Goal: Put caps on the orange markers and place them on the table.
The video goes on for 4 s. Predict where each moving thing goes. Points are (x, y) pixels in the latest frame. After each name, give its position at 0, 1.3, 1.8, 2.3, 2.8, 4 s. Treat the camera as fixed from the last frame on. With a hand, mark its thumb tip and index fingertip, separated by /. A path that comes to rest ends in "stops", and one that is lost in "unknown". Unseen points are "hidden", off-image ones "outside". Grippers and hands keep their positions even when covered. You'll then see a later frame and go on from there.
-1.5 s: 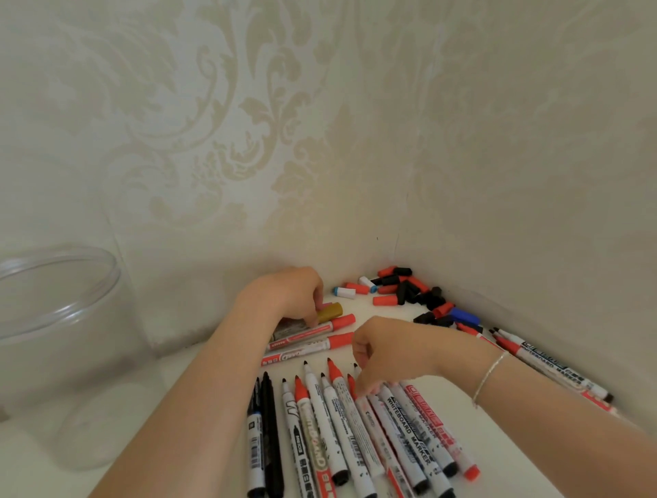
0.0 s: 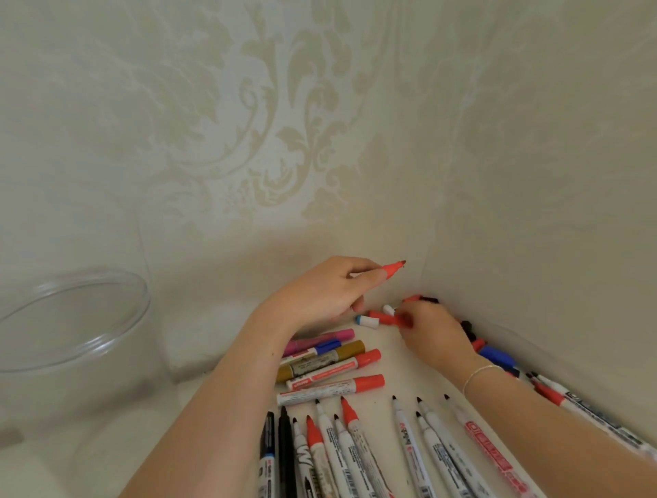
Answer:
orange marker with white barrel: (368, 274) (376, 265) (363, 301) (327, 331) (332, 334) (315, 353)
orange marker with white barrel: (364, 452) (364, 452) (364, 452) (364, 452) (364, 452) (384, 472)
orange marker cap: (403, 320) (396, 254) (379, 298) (344, 326) (342, 329) (342, 333)
orange marker cap: (382, 317) (382, 317) (382, 317) (378, 316) (378, 295) (399, 305)
left hand: (384, 267)/(390, 268) (393, 257)/(386, 283) (376, 301)/(367, 318) (322, 333)/(321, 319) (319, 325)/(320, 328) (385, 426)/(368, 418)
right hand: (401, 313)/(397, 314) (405, 242)/(402, 243) (379, 287)/(387, 290) (387, 318)/(381, 315) (380, 300)/(372, 289) (404, 305)/(383, 300)

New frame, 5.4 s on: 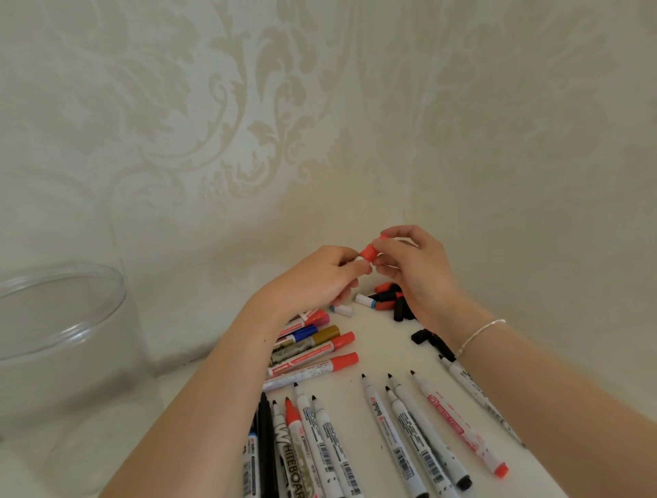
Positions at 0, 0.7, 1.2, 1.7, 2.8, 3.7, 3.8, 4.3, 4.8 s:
orange marker with white barrel: (356, 263) (358, 252) (293, 325) (294, 335) (302, 348) stops
orange marker with white barrel: (303, 452) (303, 452) (303, 452) (303, 452) (347, 418) (331, 318) (330, 307) (357, 282) (359, 285)
orange marker cap: (373, 249) (374, 243) (337, 313) (333, 322) hidden hidden (338, 333) stops
orange marker cap: hidden hidden hidden hidden (441, 325) (441, 325) (440, 325) (432, 325) (416, 290)
white marker with black tip: (337, 450) (337, 450) (337, 450) (337, 450) (388, 451) (373, 434) stops
white marker with black tip: (316, 442) (316, 442) (316, 442) (316, 442) (362, 434) (358, 419) stops
left hand: (367, 257)/(372, 272) (371, 245)/(376, 260) (330, 322)/(320, 318) (318, 343)/(322, 323) (311, 349)/(308, 334) (349, 308)/(350, 299) (351, 294)/(355, 292) (374, 272)/(383, 277) (371, 275)/(370, 297)
right hand: (375, 243)/(380, 235) (379, 228)/(376, 232) (391, 337)/(397, 333) (388, 372)/(390, 355) (329, 369)/(335, 366) (372, 294)/(379, 306) (405, 297)/(409, 303) (440, 320)/(423, 315) (417, 293)/(415, 292)

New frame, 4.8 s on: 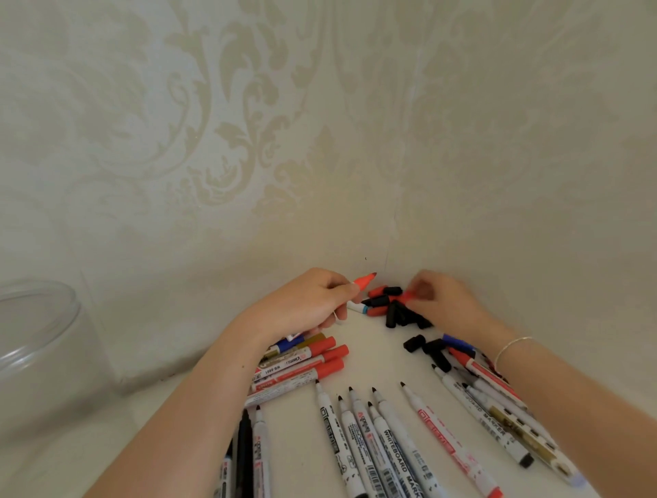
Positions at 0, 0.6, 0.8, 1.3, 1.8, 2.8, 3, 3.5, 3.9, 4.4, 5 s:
orange marker with white barrel: (347, 292) (349, 291) (347, 288) (349, 280) (349, 333) (310, 383) stops
orange marker with white barrel: (488, 378) (488, 378) (488, 378) (488, 378) (488, 378) (427, 330) (414, 326) (341, 269) (342, 258) (334, 254) (330, 250)
orange marker cap: (408, 296) (382, 274) (367, 276) (364, 273) (373, 324) (346, 363) (351, 365) stops
left hand: (356, 283)/(357, 305) (361, 283)/(365, 296) (361, 279)/(366, 294) (369, 274)/(365, 293) (368, 336)/(345, 339) (337, 383)/(334, 356) (357, 349)/(348, 341) (349, 284)/(357, 264) (348, 250)/(360, 259) (341, 246)/(355, 254) (337, 246)/(351, 252)
right hand: (409, 299)/(408, 297) (382, 280)/(371, 270) (375, 271)/(361, 264) (369, 265)/(357, 262) (458, 332)/(449, 327) (419, 304)/(429, 292) (413, 302)/(420, 289) (407, 279)/(396, 272) (400, 305)/(386, 298) (396, 286)/(387, 286) (388, 291)/(378, 289)

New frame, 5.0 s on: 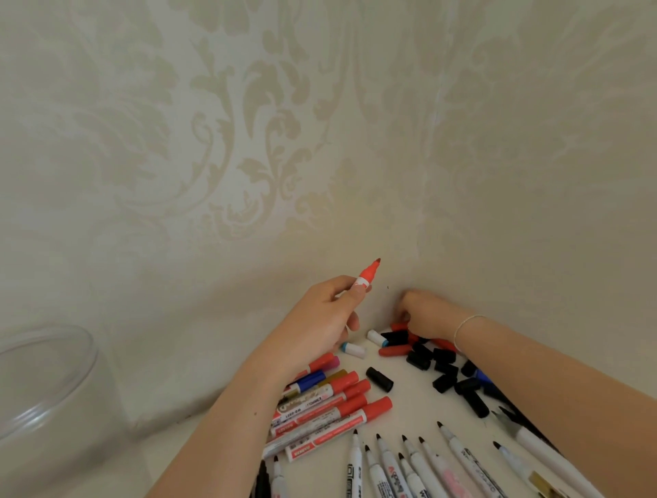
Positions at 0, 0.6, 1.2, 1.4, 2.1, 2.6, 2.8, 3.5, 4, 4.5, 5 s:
orange marker with white barrel: (356, 287) (357, 294) (361, 295) (359, 294) (352, 299) (314, 378) (313, 383) (304, 388) (297, 392) hidden hidden
orange marker with white barrel: hidden hidden hidden hidden hidden hidden hidden (559, 427) (454, 345) (390, 301) (376, 290)
orange marker cap: (399, 325) (392, 279) (390, 259) (372, 278) (372, 285) (356, 364) (344, 370) (340, 371) (337, 372) hidden hidden
orange marker cap: hidden (422, 343) (422, 343) (422, 343) (422, 343) (422, 343) (422, 343) (422, 343) (422, 344) (422, 346) (414, 275)
left hand: (362, 279)/(376, 285) (363, 283)/(376, 288) (366, 286)/(378, 291) (366, 281)/(376, 291) (369, 285)/(364, 300) (337, 364)/(329, 354) (323, 373)/(318, 354) (384, 342)/(382, 336) (464, 363)/(463, 333) (399, 286)/(410, 290) (384, 276)/(398, 272)
right hand: (412, 321)/(401, 319) (390, 279)/(377, 265) (388, 260)/(386, 248) (375, 265)/(378, 263) (369, 265)/(380, 270) (370, 355)/(368, 344) (414, 391)/(399, 372) (556, 409)/(552, 403) (462, 329)/(460, 318) (430, 337)/(411, 323) (418, 272)/(416, 263)

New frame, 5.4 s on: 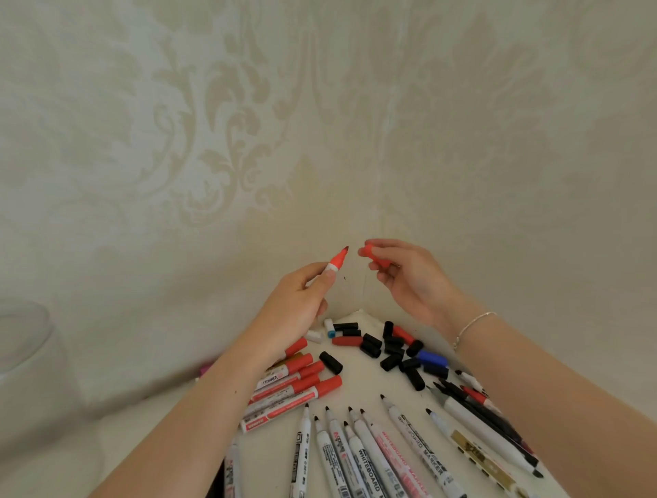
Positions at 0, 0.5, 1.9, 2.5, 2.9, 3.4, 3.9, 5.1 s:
orange marker with white barrel: (324, 275) (336, 281) (329, 354) (264, 360) (274, 351) (274, 351) (274, 351) hidden
orange marker with white barrel: (491, 409) (491, 409) (491, 409) (478, 397) (470, 390) (464, 391) (441, 351) (344, 288)
orange marker cap: (374, 256) (355, 260) (360, 337) (290, 347) (294, 344) (294, 344) hidden hidden
left hand: (335, 262)/(348, 261) (341, 273)/(353, 267) (346, 356)/(346, 370) (287, 381)/(283, 364) (292, 374)/(289, 363) (288, 368)/(291, 363) (321, 359)/(322, 343) (364, 280)/(376, 290)
right hand: (371, 254)/(361, 243) (356, 259)/(358, 244) (343, 353)/(349, 315) (485, 396)/(473, 386) (505, 398)/(492, 392) (490, 393)/(484, 385) (449, 336)/(448, 333) (402, 332)/(396, 325)

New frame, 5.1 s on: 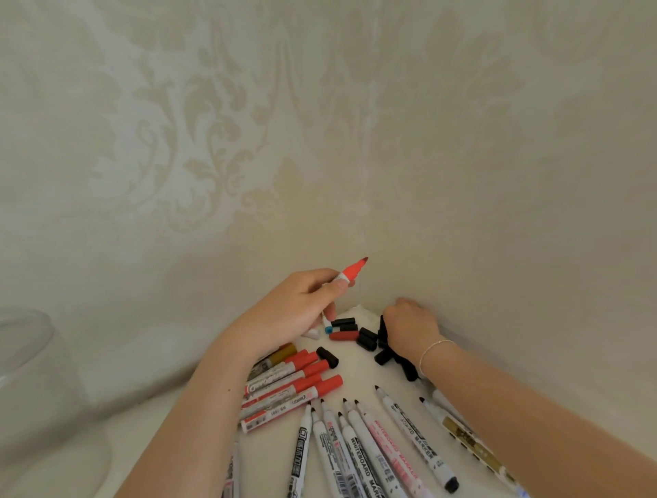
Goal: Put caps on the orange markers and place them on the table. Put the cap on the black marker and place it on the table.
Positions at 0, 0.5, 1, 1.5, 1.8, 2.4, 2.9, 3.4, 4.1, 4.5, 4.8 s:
orange marker with white barrel: (335, 284) (327, 285) (321, 286) (320, 274) (320, 272) (283, 341) (275, 345) (274, 347) hidden hidden hidden
black marker with red end: hidden (475, 407) (475, 407) (475, 407) (475, 407) (475, 407) (475, 407) (475, 407) (485, 408) (415, 346) (330, 307)
orange marker cap: hidden hidden (364, 260) (342, 262) (341, 256) (315, 335) (289, 337) (290, 338) hidden hidden hidden
left hand: (347, 274)/(361, 284) (343, 276)/(355, 284) (338, 274)/(348, 282) (340, 267)/(342, 285) (339, 262)/(337, 282) (305, 335)/(299, 336) (281, 368)/(278, 356) (278, 369)/(277, 357) (305, 343)/(312, 338) (365, 325)/(359, 320) (342, 321)/(343, 298)
right hand: (397, 325)/(393, 318) (389, 298)/(386, 300) (368, 253)/(359, 254) (343, 253)/(335, 250) (340, 244)/(331, 239) (349, 318)/(344, 316) (382, 363)/(384, 360) (402, 364)/(403, 362) (472, 378)/(467, 375) (406, 347)/(409, 345) (355, 306)/(352, 304)

